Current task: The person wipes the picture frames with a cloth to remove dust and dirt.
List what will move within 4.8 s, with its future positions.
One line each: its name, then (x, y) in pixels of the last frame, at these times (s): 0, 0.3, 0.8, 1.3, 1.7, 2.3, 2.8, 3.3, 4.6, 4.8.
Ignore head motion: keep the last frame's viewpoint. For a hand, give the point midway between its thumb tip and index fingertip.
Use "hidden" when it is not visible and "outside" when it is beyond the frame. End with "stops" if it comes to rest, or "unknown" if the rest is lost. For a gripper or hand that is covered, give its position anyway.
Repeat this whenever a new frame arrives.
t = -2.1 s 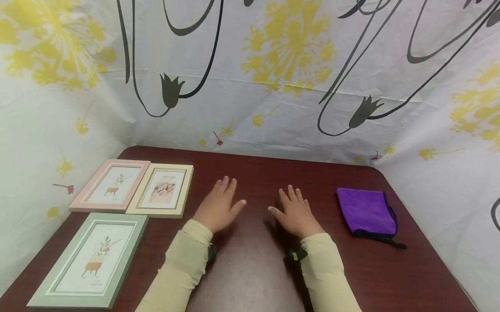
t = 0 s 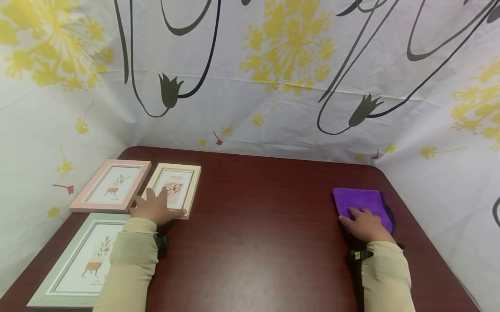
cream picture frame: (171, 190) (185, 188) (204, 191) (218, 195) (234, 202) (232, 202) (240, 205) (248, 209) (260, 216) (260, 215)
purple cloth with black trim: (362, 212) (353, 213) (349, 212) (348, 210) (348, 211) (346, 211) (319, 209) (304, 188) (276, 208) (278, 207)
left hand: (179, 199) (184, 199) (187, 199) (201, 204) (214, 210) (215, 209) unknown
right hand: (350, 212) (346, 210) (342, 210) (338, 211) (338, 211) (334, 210) (321, 210) (311, 187) (270, 212) (272, 211)

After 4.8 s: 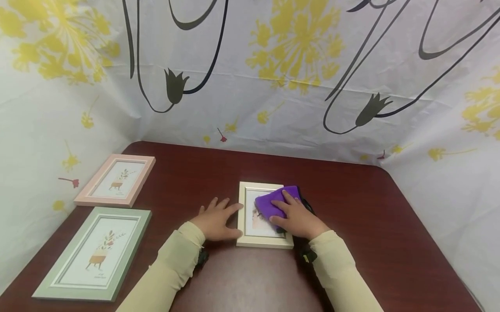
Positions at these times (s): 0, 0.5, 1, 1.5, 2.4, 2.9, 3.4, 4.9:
purple cloth with black trim: (282, 206) (279, 211) (278, 216) (279, 199) (284, 226) (276, 227) (283, 211) (282, 213)
right hand: (276, 210) (275, 217) (274, 225) (273, 203) (273, 232) (264, 236) (272, 215) (274, 215)

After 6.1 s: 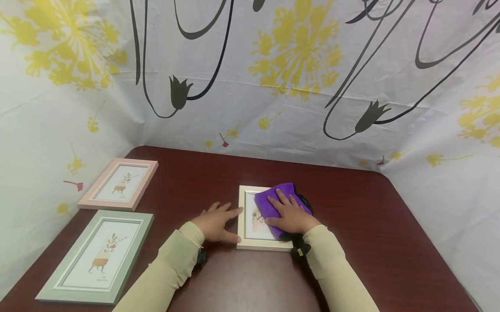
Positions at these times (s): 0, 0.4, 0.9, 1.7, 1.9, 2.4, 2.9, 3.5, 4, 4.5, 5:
purple cloth with black trim: (282, 209) (281, 221) (285, 211) (285, 210) (284, 218) (283, 221) (281, 224) (276, 229) (282, 217) (266, 194) (258, 197)
right hand: (272, 209) (271, 221) (274, 212) (274, 212) (274, 218) unknown

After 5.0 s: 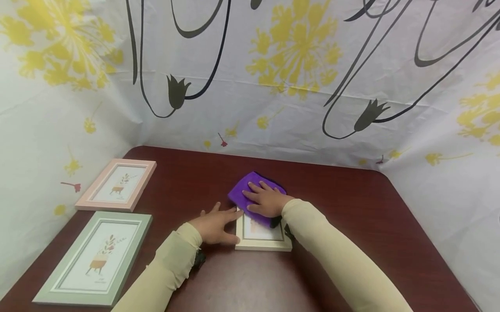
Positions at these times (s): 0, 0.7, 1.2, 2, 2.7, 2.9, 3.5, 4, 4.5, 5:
purple cloth with black trim: (257, 197) (267, 197) (268, 198) (269, 206) (273, 201) (274, 205) (279, 223) (273, 228) (265, 228) (271, 226)
right hand: (249, 200) (259, 200) (261, 201) (260, 219) (269, 210) (269, 215) (277, 232) (269, 242) (257, 246) (262, 243)

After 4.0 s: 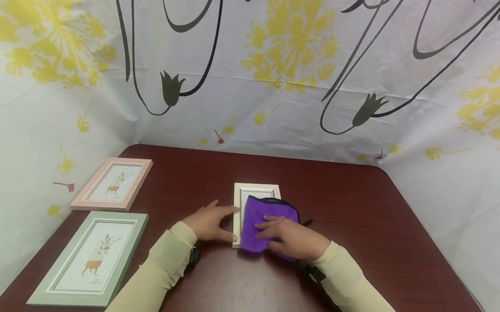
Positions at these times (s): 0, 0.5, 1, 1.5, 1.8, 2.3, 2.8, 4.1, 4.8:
purple cloth with black trim: (270, 226) (262, 226) (268, 223) (274, 227) (263, 226) (272, 228) (276, 227) (274, 228) (270, 214)
right hand: (266, 240) (253, 245) (259, 241) (266, 244) (255, 244) (267, 246) (274, 244) (273, 246) (262, 219)

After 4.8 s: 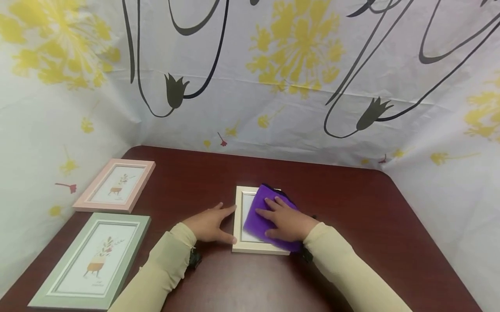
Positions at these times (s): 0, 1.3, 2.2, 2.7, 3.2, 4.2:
cream picture frame: (260, 219) hidden (261, 220) (263, 224) (263, 222) (278, 187)
purple cloth with black trim: (273, 218) (263, 216) (271, 200) (300, 199) (320, 205) (360, 218)
right hand: (265, 223) (254, 228) (257, 204) (296, 193) unknown

